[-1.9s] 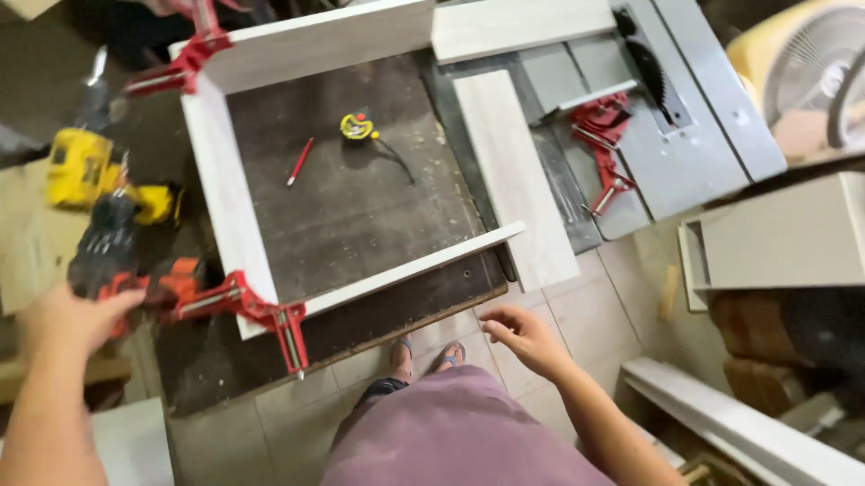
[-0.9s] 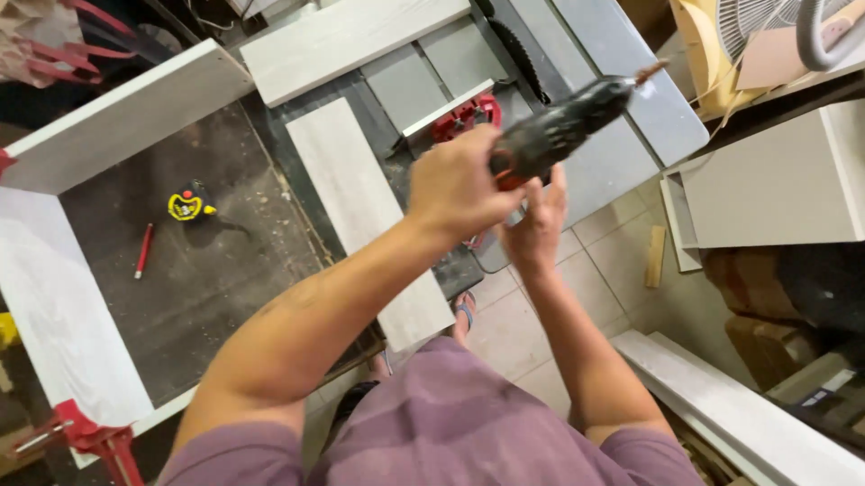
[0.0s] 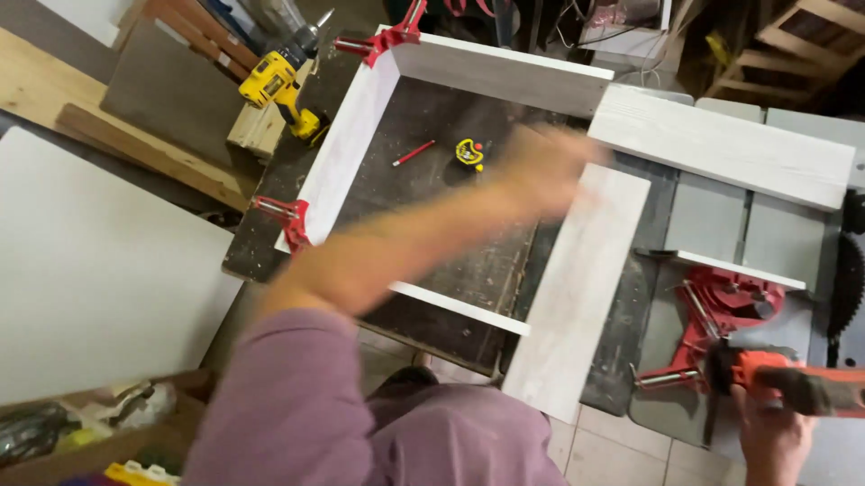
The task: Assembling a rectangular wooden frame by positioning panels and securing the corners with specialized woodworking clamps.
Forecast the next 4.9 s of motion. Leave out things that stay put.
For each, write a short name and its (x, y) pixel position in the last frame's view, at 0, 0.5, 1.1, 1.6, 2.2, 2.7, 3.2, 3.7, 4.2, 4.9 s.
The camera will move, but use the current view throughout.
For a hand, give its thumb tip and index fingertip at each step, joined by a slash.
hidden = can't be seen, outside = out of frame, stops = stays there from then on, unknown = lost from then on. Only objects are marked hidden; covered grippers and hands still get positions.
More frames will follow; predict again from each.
orange and black cordless drill: (791, 385) (828, 376) stops
yellow cordless drill: (277, 81) (302, 83) (476, 163) outside outside (828, 426) outside stops
three-sided white wooden frame with red corner clamps: (347, 146) (347, 146) (347, 146) (347, 146) (347, 146) (347, 146) (350, 146) (348, 144) (307, 137) (305, 138)
white wood-grain panel: (578, 290) (578, 290) (578, 290) (578, 290) (578, 290) (578, 290) (578, 290) (578, 290) (578, 290) (587, 270)
left hand: (594, 201)/(574, 186) (314, 98)/(289, 74) (456, 191)/(467, 139) outside (556, 401)/(555, 374) (405, 249)/(408, 253) (335, 166)/(306, 142) (336, 160)/(334, 152) (289, 154)/(282, 145) (436, 193)/(444, 153)
right hand: (738, 393)/(801, 371) (651, 425)/(676, 419) (556, 330)/(588, 313) (782, 471)/(836, 470) (816, 438)/(840, 436) (808, 419)/(838, 423) (592, 375)/(630, 364) (502, 321)/(519, 310) (447, 315)/(471, 301) (512, 332)/(591, 337)

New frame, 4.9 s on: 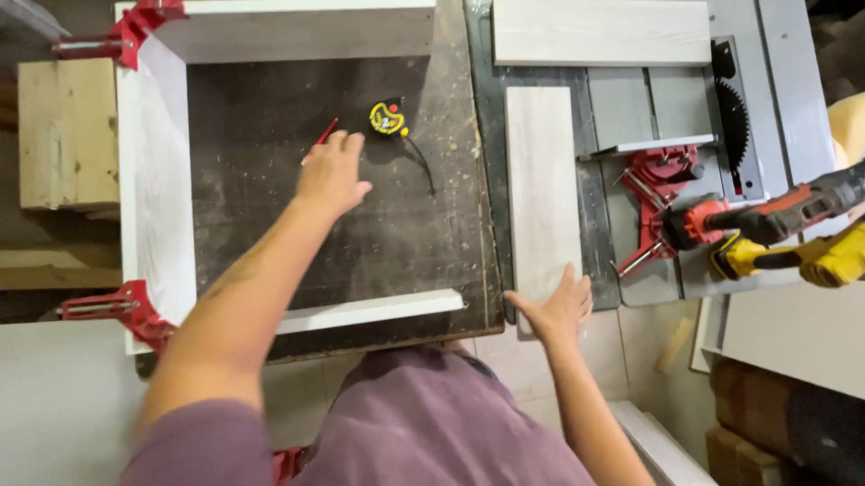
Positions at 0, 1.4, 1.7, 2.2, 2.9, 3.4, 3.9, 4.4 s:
white wood-grain panel: (543, 205) (559, 168) (527, 182) (493, 180) (516, 182) (414, 163) (363, 170) (382, 170)
left hand: (364, 189)/(354, 140) (541, 174)/(533, 162) (500, 171)/(494, 167) (461, 171)/(461, 175) (465, 158)/(518, 128) (414, 184)/(409, 161) (359, 171)/(348, 163) (383, 161)/(374, 159)
right hand: (505, 296)/(573, 265) (650, 309)/(620, 268) (628, 321)/(594, 288) (567, 281)/(526, 266) (586, 254)/(533, 250) (547, 269)/(542, 256) (440, 327)/(434, 296) (444, 317)/(438, 298)

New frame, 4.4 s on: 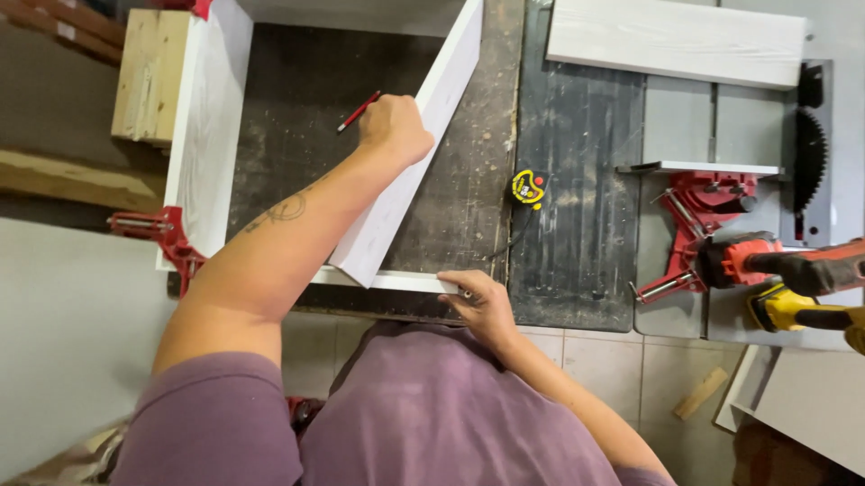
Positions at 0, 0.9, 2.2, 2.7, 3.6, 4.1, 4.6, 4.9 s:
white wood-grain panel: (412, 142) (440, 161) (463, 152) (460, 150) (459, 131) (454, 124) (452, 128) (448, 130)
left hand: (410, 131)/(403, 128) (426, 141)/(424, 140) (472, 181)/(449, 174) (472, 260)/(442, 265) (471, 255)/(445, 256) (465, 251)/(443, 254) (460, 253)/(438, 253) (457, 255)/(435, 252)
right hand: (441, 295)/(438, 275) (415, 309)/(447, 285) (469, 293)/(474, 272) (466, 290)/(469, 261) (474, 283)/(472, 255) (466, 284)/(469, 251) (454, 289)/(453, 262) (438, 313)/(443, 264)

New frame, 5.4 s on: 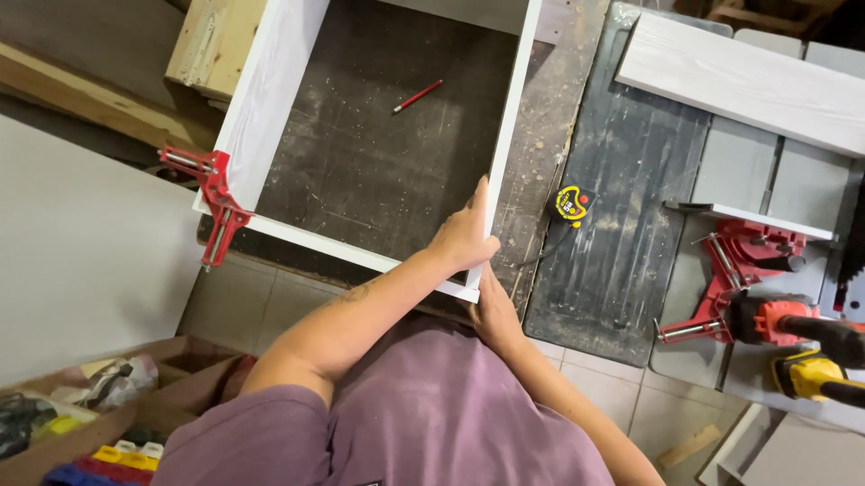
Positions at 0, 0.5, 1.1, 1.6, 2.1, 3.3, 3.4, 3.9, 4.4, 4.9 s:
white wood-grain panel: (507, 142) (501, 150) (493, 170) (506, 159) (515, 159) (505, 177) stops
left hand: (488, 245)/(483, 180) (496, 232)/(479, 178) (518, 143)/(501, 82) (525, 136)/(518, 77) (529, 143)/(527, 78) (436, 304)/(440, 289) (433, 301)/(439, 290) (432, 295)/(441, 291) (437, 296)/(440, 292) (448, 301)/(440, 294)
right hand: (463, 296)/(474, 256) (464, 310)/(482, 257) (512, 32)/(583, 4) (541, 25)/(561, 14) (553, 27)/(561, 21) (451, 294)/(482, 262) (451, 294)/(483, 262) (450, 291)/(485, 261) (448, 292)/(478, 266) (448, 294)/(470, 276)

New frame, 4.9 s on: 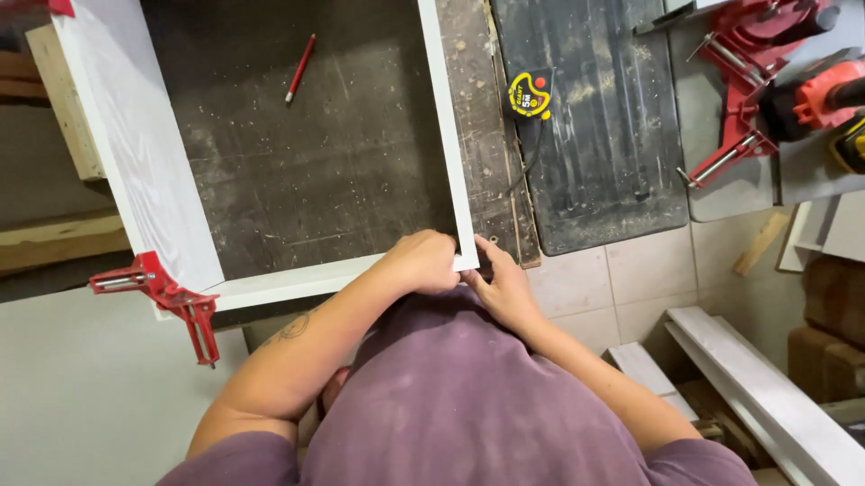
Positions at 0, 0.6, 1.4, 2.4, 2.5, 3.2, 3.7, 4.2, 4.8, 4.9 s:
white wood-grain panel: (445, 108) (443, 108) (443, 104) (444, 93) (444, 93) (446, 98) (444, 94) (439, 73) stops
left hand: (455, 278)/(445, 270) (449, 270)/(446, 264) (446, 262)/(451, 256) (463, 273)/(457, 237) (463, 273)/(459, 239) (459, 270)/(462, 244) (460, 234)/(438, 189) (460, 82)/(422, 32) (450, 70)/(418, 27) (450, 73)/(419, 27)
right hand: (452, 267)/(467, 232) (468, 270)/(473, 246) (469, 263)/(479, 246) outside outside outside outside outside outside outside

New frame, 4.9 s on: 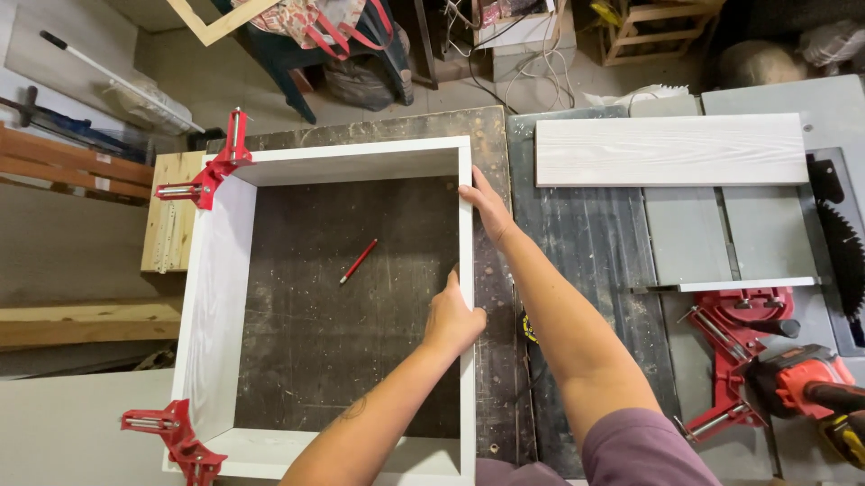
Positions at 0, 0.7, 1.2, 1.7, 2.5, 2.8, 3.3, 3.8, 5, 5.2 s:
three-sided white wooden frame with red corner clamps: (216, 300) (216, 300) (216, 300) (203, 326) (194, 343) (183, 348) (183, 348) (183, 348) (213, 316) (214, 318)
white wood-grain panel: (466, 308) (468, 309) (464, 324) (459, 325) (455, 329) (457, 315) (459, 305) (453, 321) (460, 332) (460, 335)
left hand: (477, 316)/(459, 271) (477, 315)/(461, 273) (458, 436)/(447, 411) outside/(450, 471) outside/(449, 472) (455, 454)/(468, 453) (473, 435)/(468, 448) (455, 441)/(450, 408) (468, 462)/(443, 465) (469, 469)/(441, 476)
right hand: (452, 182)/(468, 162) (454, 183)/(467, 156) (473, 397)/(476, 354) outside/(457, 456) (454, 473)/(463, 450) (459, 465)/(469, 446) (465, 461)/(476, 443) (455, 481)/(466, 455) (445, 485)/(468, 443) (445, 485)/(467, 444)

